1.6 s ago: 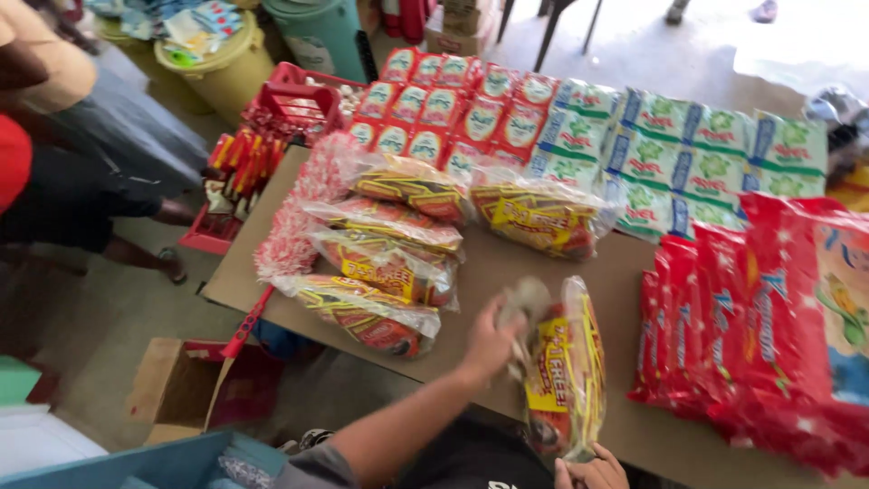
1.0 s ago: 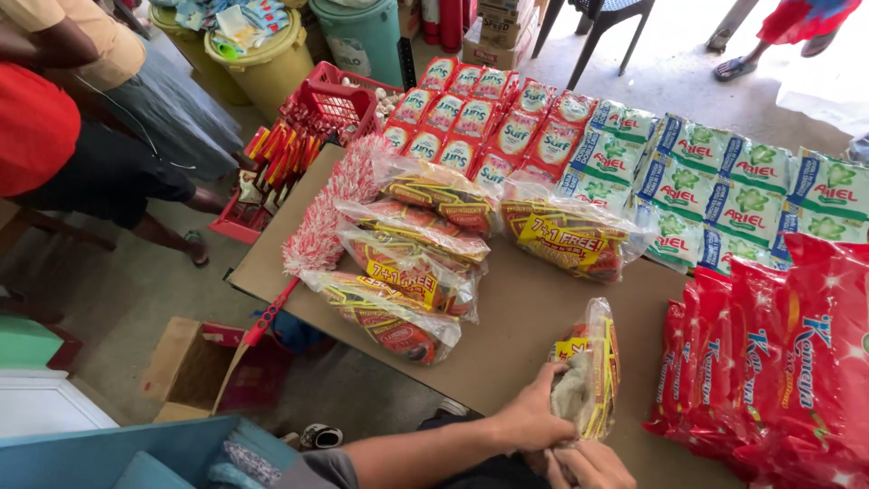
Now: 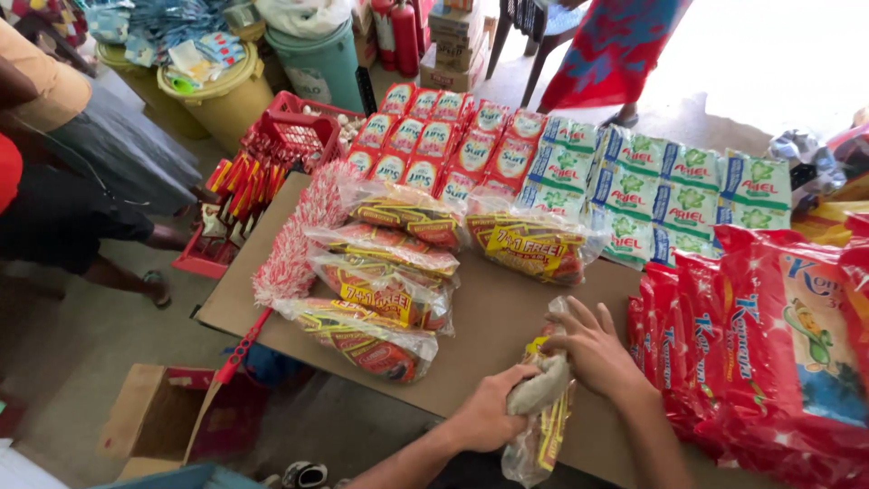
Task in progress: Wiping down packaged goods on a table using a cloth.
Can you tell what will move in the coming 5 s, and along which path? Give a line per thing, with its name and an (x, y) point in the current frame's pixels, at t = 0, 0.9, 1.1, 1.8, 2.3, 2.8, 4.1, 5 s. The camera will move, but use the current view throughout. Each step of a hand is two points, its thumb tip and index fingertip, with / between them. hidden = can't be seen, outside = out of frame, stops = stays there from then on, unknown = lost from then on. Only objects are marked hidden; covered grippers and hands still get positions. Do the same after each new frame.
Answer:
beige wiping cloth: (540, 384) (587, 371) (584, 375) (562, 381) (554, 347) (605, 411) (582, 369) (606, 381)
clear bag of red and yellow sachets: (546, 405) (569, 439) (573, 437) (572, 431) (567, 416) (560, 395) (573, 422) (570, 420)
left hand: (522, 420)/(541, 375) (545, 382)/(580, 368) (546, 383)/(582, 372) (558, 405)/(561, 384) (533, 371)/(543, 338) (581, 429)/(598, 408) (569, 398)/(574, 373) (583, 398)/(594, 374)
right hand: (561, 358)/(545, 350) (606, 442)/(601, 441) (604, 439)/(598, 440) (604, 426)/(605, 419) (612, 429)/(611, 425) (612, 438)/(614, 428) (610, 427)/(606, 429) (607, 428)/(604, 429)

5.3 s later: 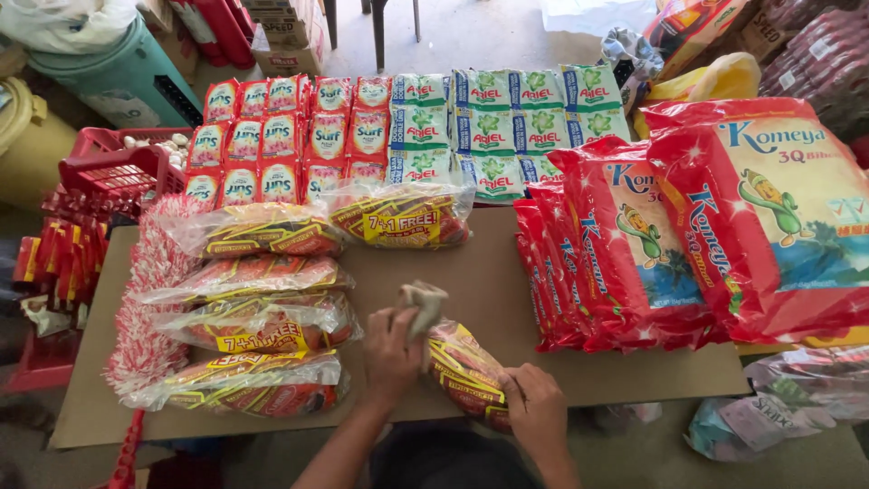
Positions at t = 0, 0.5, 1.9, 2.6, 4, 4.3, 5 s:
beige wiping cloth: (422, 307) (393, 315) (443, 341) (393, 326) (479, 382) (443, 333) (383, 327)
clear bag of red and yellow sachets: (468, 372) (459, 369) (465, 379) (451, 370) (445, 362) (463, 378) (451, 372)
left hand: (420, 329)/(413, 311) (398, 340)/(386, 319) (435, 381)/(441, 352) (391, 351)/(387, 322) (455, 414)/(469, 385) (430, 366)/(439, 336) (382, 337)/(370, 317)
right hand: (504, 379)/(504, 378) (501, 378)/(503, 379) (508, 377)/(505, 376) (501, 382)/(505, 364) (497, 397)/(496, 381) (485, 390)/(484, 380) (495, 381)/(497, 373)

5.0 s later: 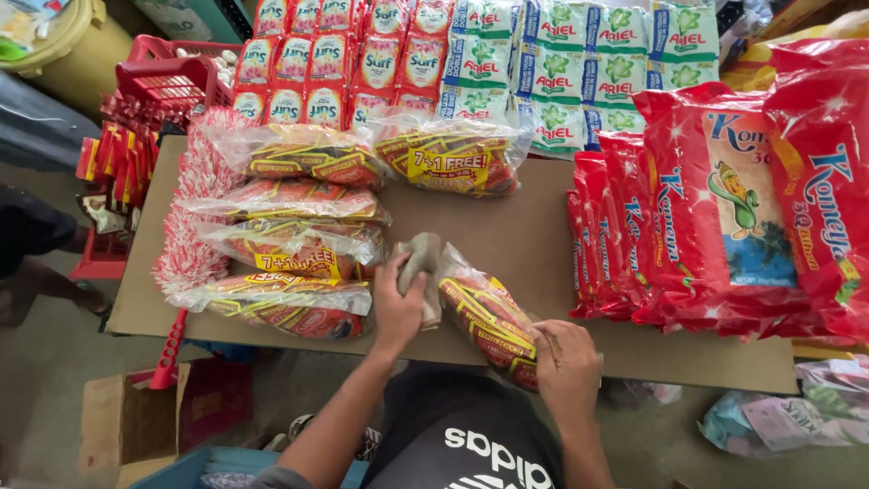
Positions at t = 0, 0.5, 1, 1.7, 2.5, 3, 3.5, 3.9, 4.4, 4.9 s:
beige wiping cloth: (422, 269) (416, 277) (283, 198) (254, 249) (254, 249) (254, 249) (254, 249) (254, 249) (254, 249) (241, 228)
clear bag of red and yellow sachets: (490, 321) (491, 325) (506, 322) (500, 324) (500, 337) (464, 256) (467, 198) (439, 189) stops
left hand: (423, 278)/(412, 257) (418, 288)/(404, 268) (296, 240)/(256, 210) (395, 256)/(398, 246) (457, 288)/(463, 287) (412, 223)/(412, 227) (412, 159)/(415, 159) (365, 187)/(357, 168) (231, 249)/(210, 239) (273, 224)/(238, 227)
right hand: (536, 336)/(539, 329) (543, 349)/(552, 324) (572, 360)/(594, 335) (566, 378)/(578, 348) (561, 373)/(566, 364) (529, 255)/(530, 256) (531, 206)/(563, 185) (449, 244)/(445, 239) (432, 242)/(430, 213) (460, 291)/(456, 272)

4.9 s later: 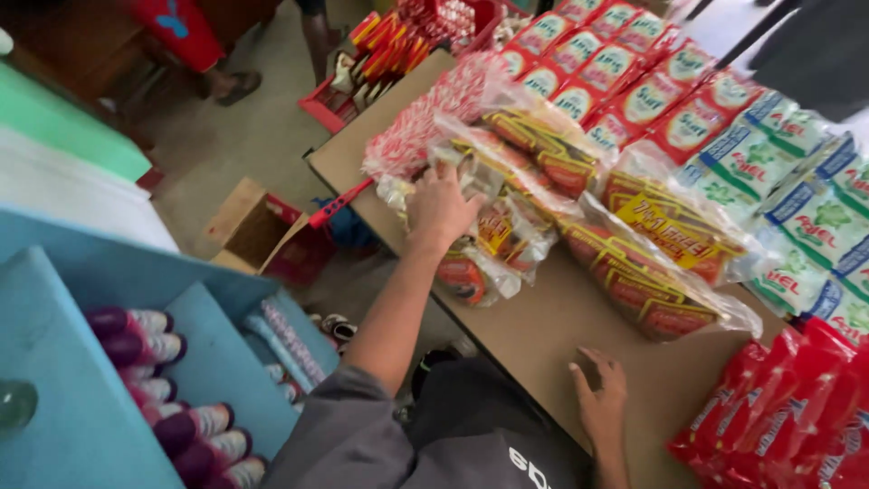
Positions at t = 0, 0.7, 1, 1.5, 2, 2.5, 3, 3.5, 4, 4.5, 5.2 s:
beige wiping cloth: (455, 183) (609, 420) (594, 451) (622, 476) (581, 443) (615, 369) (538, 362) (537, 370) (534, 373) (539, 369) (548, 370)
left hand: (479, 199)/(450, 179) (593, 430)/(610, 391) (597, 460)/(600, 432) (595, 482)/(604, 470) (567, 455)/(561, 429) (581, 369)/(589, 361) (517, 390)/(517, 386) (512, 394)/(518, 379) (509, 376)/(511, 363) (519, 364)/(514, 356) (525, 362)/(521, 347)
right hand: (573, 371)/(581, 352) (621, 434)/(644, 393) (610, 450)/(616, 432) outside/(614, 468) (597, 462)/(615, 427) (616, 410)/(632, 399) (550, 436)/(553, 410) (550, 424)/(553, 417) (545, 422)/(552, 400) (555, 402)/(564, 396) (546, 416)/(560, 392)

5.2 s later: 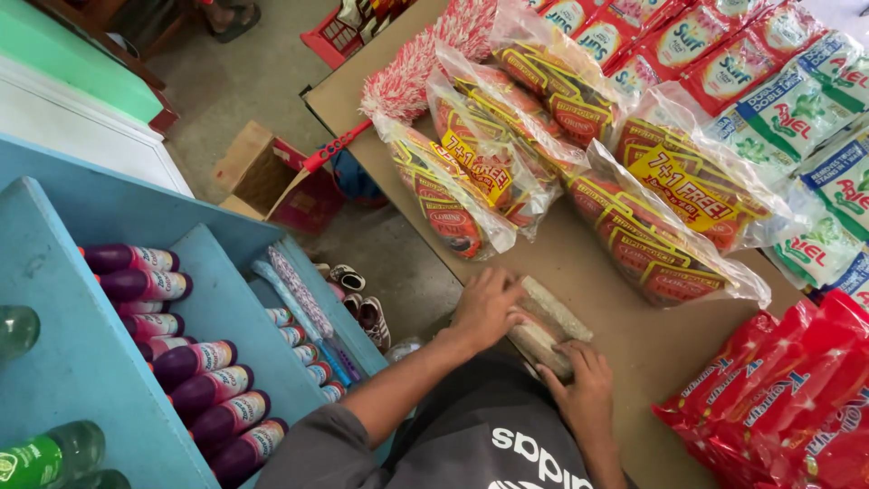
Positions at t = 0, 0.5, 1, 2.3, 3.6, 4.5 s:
beige wiping cloth: (546, 327) (550, 324) (559, 320) (558, 319) (565, 335) (530, 329)
left hand: (523, 318)/(520, 304) (515, 341)/(534, 324) (533, 325)/(543, 306) (534, 302)/(533, 284) (550, 342)/(540, 334) (519, 331)/(511, 326)
right hand: (541, 371)/(556, 349) (557, 369)/(563, 346) (580, 349)/(585, 336) (575, 344)/(589, 332) (576, 350)/(586, 333) (572, 356)/(570, 339)

